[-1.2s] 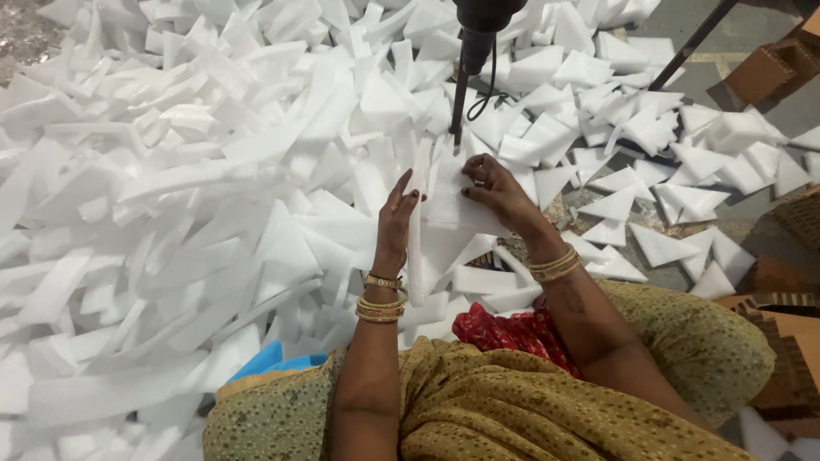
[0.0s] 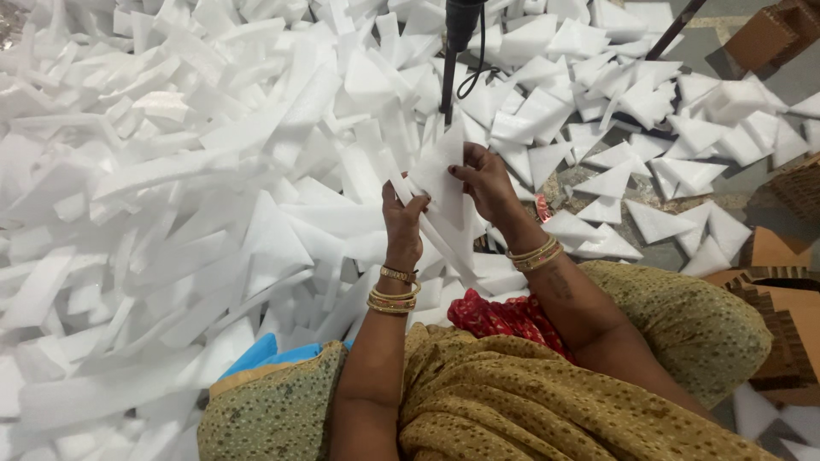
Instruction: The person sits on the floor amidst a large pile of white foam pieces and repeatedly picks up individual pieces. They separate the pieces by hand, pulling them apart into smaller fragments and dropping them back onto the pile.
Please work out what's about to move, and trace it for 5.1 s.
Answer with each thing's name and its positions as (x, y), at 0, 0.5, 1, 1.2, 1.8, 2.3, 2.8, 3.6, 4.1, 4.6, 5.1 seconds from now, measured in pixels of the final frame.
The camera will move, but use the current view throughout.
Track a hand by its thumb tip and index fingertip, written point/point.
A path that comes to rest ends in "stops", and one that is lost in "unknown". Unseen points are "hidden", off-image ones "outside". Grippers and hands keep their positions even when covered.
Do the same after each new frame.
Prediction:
small white foam triangle: (442, 169) (463, 154) (543, 124) (505, 124) (454, 154) (491, 168) (492, 163) (449, 186) (437, 192) stops
large white foam triangle with raised edge: (437, 233) (427, 226) (406, 225) (425, 204) (422, 235) (404, 235) (412, 239) (434, 242) stops
left hand: (426, 196)/(408, 174) (418, 197)/(396, 173) (403, 201)/(372, 176) (440, 219)/(402, 178) (401, 184)/(392, 167) (374, 183)/(364, 169) (393, 183)/(392, 175) (410, 183)/(406, 169) (395, 186)/(391, 164) stops
right hand: (452, 169)/(450, 150) (476, 154)/(483, 147) (551, 130)/(554, 123) (526, 129)/(531, 124) (469, 149)/(471, 134) (505, 164)/(508, 162) (496, 151)/(487, 148) (453, 175)/(445, 162) (460, 189)/(449, 186) (450, 190)/(438, 160) (449, 196)/(429, 163)

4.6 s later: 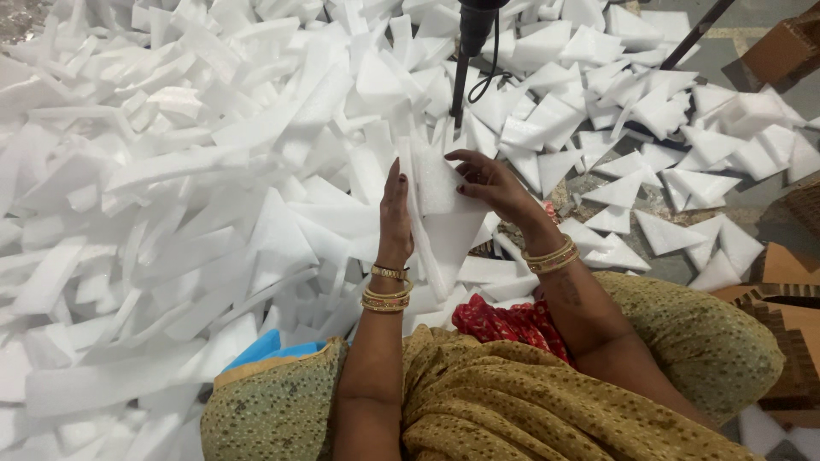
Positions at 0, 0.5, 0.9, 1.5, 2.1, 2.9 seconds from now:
small white foam triangle: (443, 187) (443, 193) (445, 194) (461, 188) (483, 104) (458, 189)
large white foam triangle with raised edge: (437, 238) (438, 242) (441, 241) (456, 238) (471, 161) (455, 244)
left hand: (402, 176)/(401, 157) (404, 180)/(399, 158) (408, 181)/(401, 158) (420, 170)/(426, 150) (446, 84)/(454, 64) (417, 176)/(412, 141)
right hand: (461, 192)/(450, 161) (460, 198)/(441, 164) (453, 190)/(439, 160) (467, 182)/(454, 147) (493, 92)/(481, 57) (458, 178)/(443, 145)

